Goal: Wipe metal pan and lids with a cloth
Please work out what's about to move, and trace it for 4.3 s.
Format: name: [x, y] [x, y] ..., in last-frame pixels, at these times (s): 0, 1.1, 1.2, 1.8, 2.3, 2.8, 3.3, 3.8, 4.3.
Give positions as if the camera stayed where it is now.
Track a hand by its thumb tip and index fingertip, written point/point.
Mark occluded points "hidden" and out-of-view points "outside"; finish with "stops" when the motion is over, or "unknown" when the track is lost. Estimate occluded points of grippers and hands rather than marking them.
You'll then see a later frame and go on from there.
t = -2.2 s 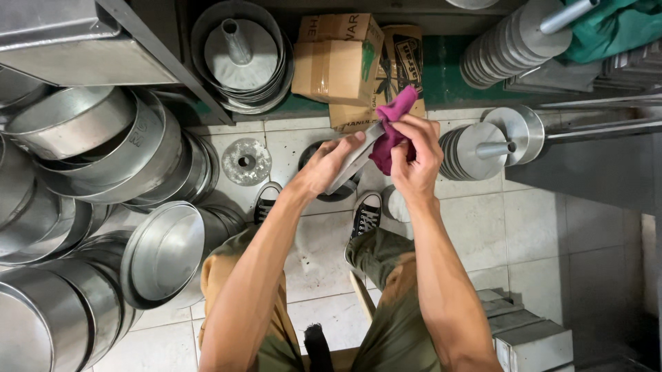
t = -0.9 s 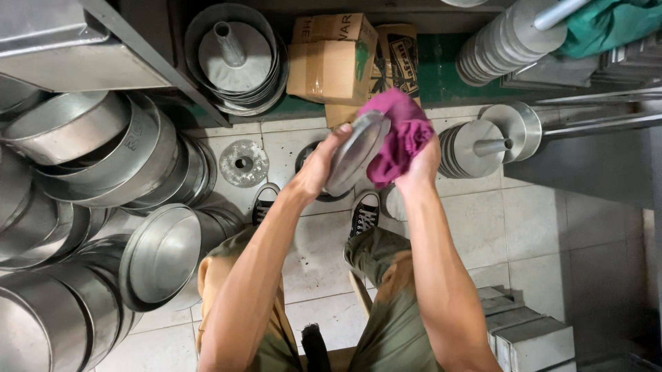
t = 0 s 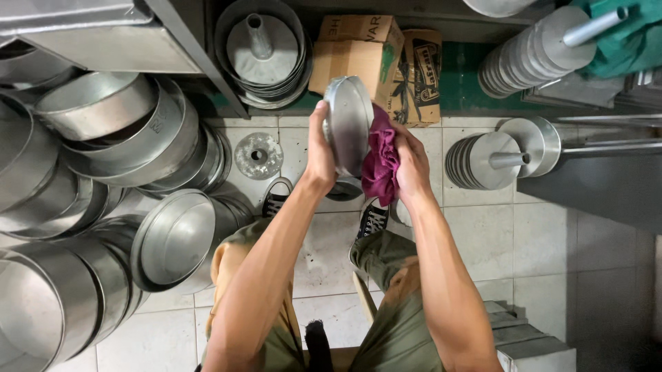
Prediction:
magenta cloth: [381, 157] [363, 181] [376, 178] [397, 156] [372, 173] [354, 166] [420, 137] [396, 131] [362, 128]
shallow oval metal pan: [349, 126] [302, 105] [310, 98] [375, 132] [358, 118] [328, 122] [348, 127] [355, 139] [346, 154]
left hand: [332, 87]/[344, 101] [299, 105]/[267, 74] [331, 115]/[292, 81] [384, 139]/[381, 103] [368, 127]/[347, 90] [311, 101]/[306, 79] [310, 98]/[346, 99] [344, 88]/[375, 94] [352, 99]/[379, 128]
right hand: [399, 148]/[385, 132] [364, 157]/[348, 154] [370, 157]/[388, 171] [402, 136]/[403, 128] [369, 152]/[363, 150] [342, 176]/[355, 160] [447, 128]/[435, 121] [403, 137]/[421, 117] [362, 167]/[346, 162]

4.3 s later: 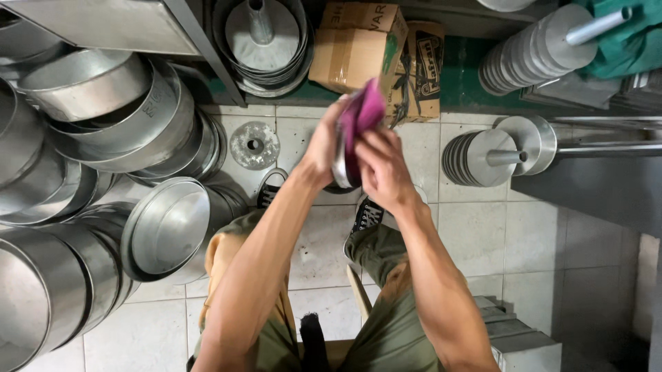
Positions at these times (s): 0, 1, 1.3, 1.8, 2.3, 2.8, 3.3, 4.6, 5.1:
magenta cloth: [362, 119] [354, 163] [366, 168] [391, 156] [420, 141] [421, 170] [418, 171] [313, 188] [303, 199]
shallow oval metal pan: [345, 145] [338, 113] [355, 116] [369, 129] [345, 112] [154, 205] [174, 182] [272, 183] [272, 183]
left hand: [355, 88]/[381, 119] [332, 102]/[338, 68] [355, 109]/[365, 78] [369, 115]/[384, 89] [338, 120]/[335, 84] [52, 225]/[127, 192] [97, 194]/[105, 161] [356, 225]/[358, 197] [349, 222]/[335, 213]
right hand: [361, 159]/[345, 153] [353, 179]/[352, 180] [368, 171]/[364, 166] [400, 133]/[403, 142] [438, 129]/[448, 117] [449, 157]/[433, 159] [448, 159]/[430, 166] [294, 203]/[297, 196] [304, 206]/[313, 190]

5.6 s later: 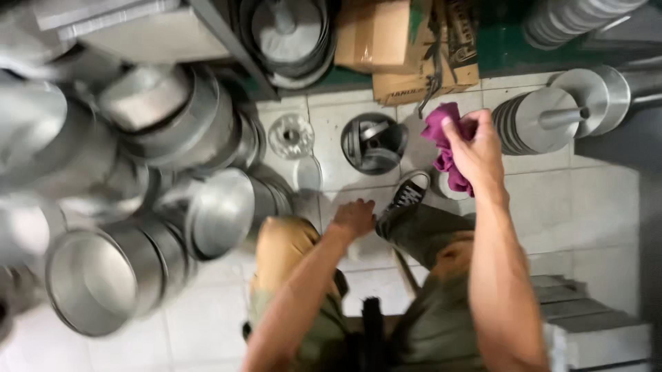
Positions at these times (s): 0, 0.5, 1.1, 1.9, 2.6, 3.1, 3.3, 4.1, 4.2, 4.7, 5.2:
magenta cloth: [447, 145] [452, 130] [460, 117] [494, 92] [482, 61] [459, 91] [479, 86] [434, 69] [426, 71] [361, 85] [394, 58]
oval metal lid with handle: [381, 158] [381, 158] [387, 145] [393, 79] [437, 54] [365, 74] [386, 77] [413, 88] [409, 94] [336, 52] [370, 59]
left hand: [377, 219]/[374, 213] [375, 165]/[381, 156] [395, 159]/[394, 156] [353, 98]/[347, 94] [363, 73]/[395, 85] [376, 84]/[362, 50] [382, 96]/[382, 54] [431, 84]/[434, 47] [426, 89]/[430, 51] [331, 63]/[323, 36] [381, 70]/[378, 38]
right hand: [436, 129]/[457, 131] [451, 111]/[465, 111] [453, 102]/[463, 104] [537, 79]/[528, 73] [444, 90]/[476, 73] [493, 71]/[486, 69] [573, 85]/[519, 71] [437, 86]/[444, 51] [430, 90]/[437, 51] [368, 132]/[352, 106] [388, 120]/[373, 83]

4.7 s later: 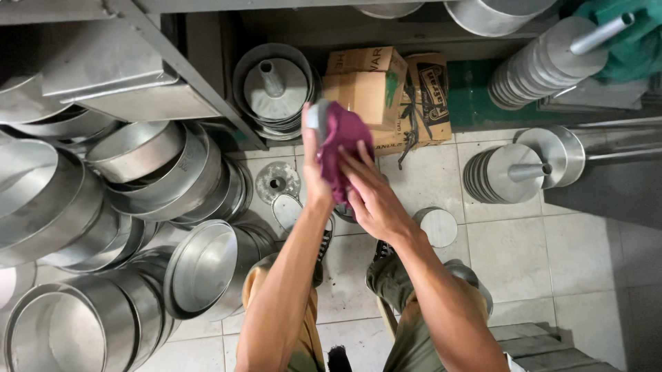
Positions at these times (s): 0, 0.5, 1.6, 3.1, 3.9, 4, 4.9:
magenta cloth: [343, 150] [373, 128] [391, 155] [372, 167] [376, 133] [379, 136] [411, 162]
oval metal lid with handle: [320, 124] [351, 130] [372, 164] [350, 154] [374, 194] [380, 180] [344, 140]
left hand: [316, 133]/[309, 108] [361, 139]/[359, 111] [377, 144]/[381, 118] [337, 133]/[358, 137] [365, 152]/[375, 142] [389, 139]/[394, 126] [311, 124]/[342, 121]
right hand: [350, 191]/[335, 168] [369, 180]/[354, 149] [400, 167]/[388, 145] [376, 195]/[371, 201] [372, 170]/[370, 141] [387, 161]/[388, 133] [442, 151]/[425, 146]

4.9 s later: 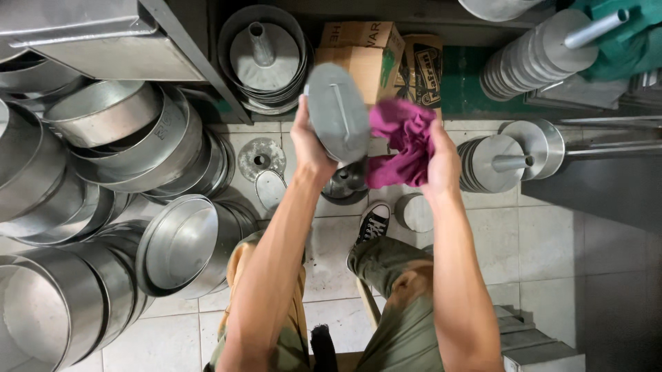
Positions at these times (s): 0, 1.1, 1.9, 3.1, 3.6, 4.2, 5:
magenta cloth: [403, 143] [391, 164] [425, 173] [378, 231] [377, 237] [356, 194] [368, 200]
oval metal lid with handle: [337, 114] [375, 127] [423, 147] [357, 208] [342, 212] [341, 230] [347, 241]
left hand: [304, 94]/[337, 94] [360, 119]/[354, 131] [457, 216]/[446, 208] [347, 208]/[315, 176] [337, 201]/[329, 175] [346, 218]/[336, 179] [355, 245]/[356, 197]
right hand: [436, 133]/[419, 127] [363, 160]/[382, 149] [470, 224]/[494, 174] [363, 221]/[378, 192] [408, 219]/[376, 194] [352, 191]/[349, 180] [386, 193]/[383, 179]

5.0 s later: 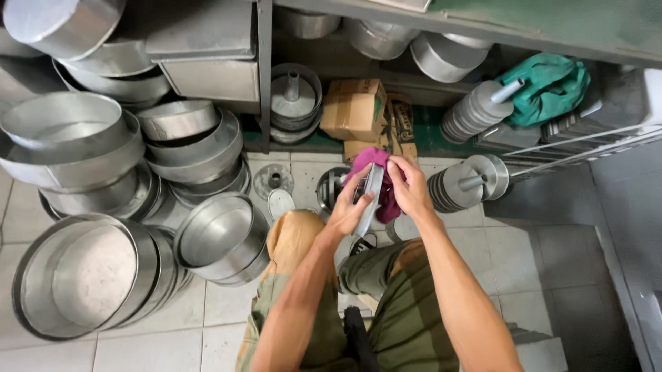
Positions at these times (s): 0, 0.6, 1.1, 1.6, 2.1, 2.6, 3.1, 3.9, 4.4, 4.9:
magenta cloth: [378, 178] [373, 176] [362, 189] [354, 189] [374, 185] [347, 177] [386, 160] [345, 193] [370, 169] [357, 159]
oval metal lid with handle: [367, 198] [360, 184] [337, 174] [324, 178] [330, 179] [333, 166] [351, 176] [331, 165] [357, 178] [354, 183]
left hand: [374, 197]/[372, 168] [368, 178]/[338, 160] [340, 171]/[316, 162] [317, 171]/[308, 171] [306, 174]/[319, 172] [314, 168]/[344, 164] [328, 165]/[357, 162] [309, 165]/[302, 170] [353, 175]/[345, 165] [346, 191]/[350, 173]
right hand: [391, 169]/[387, 163] [377, 181]/[375, 173] [373, 203]/[363, 201] [369, 213]/[352, 209] [388, 179]/[386, 164] [347, 212]/[342, 194] [383, 166]/[393, 153] [355, 208]/[354, 194] [378, 174]/[377, 159] [371, 168]/[363, 161]

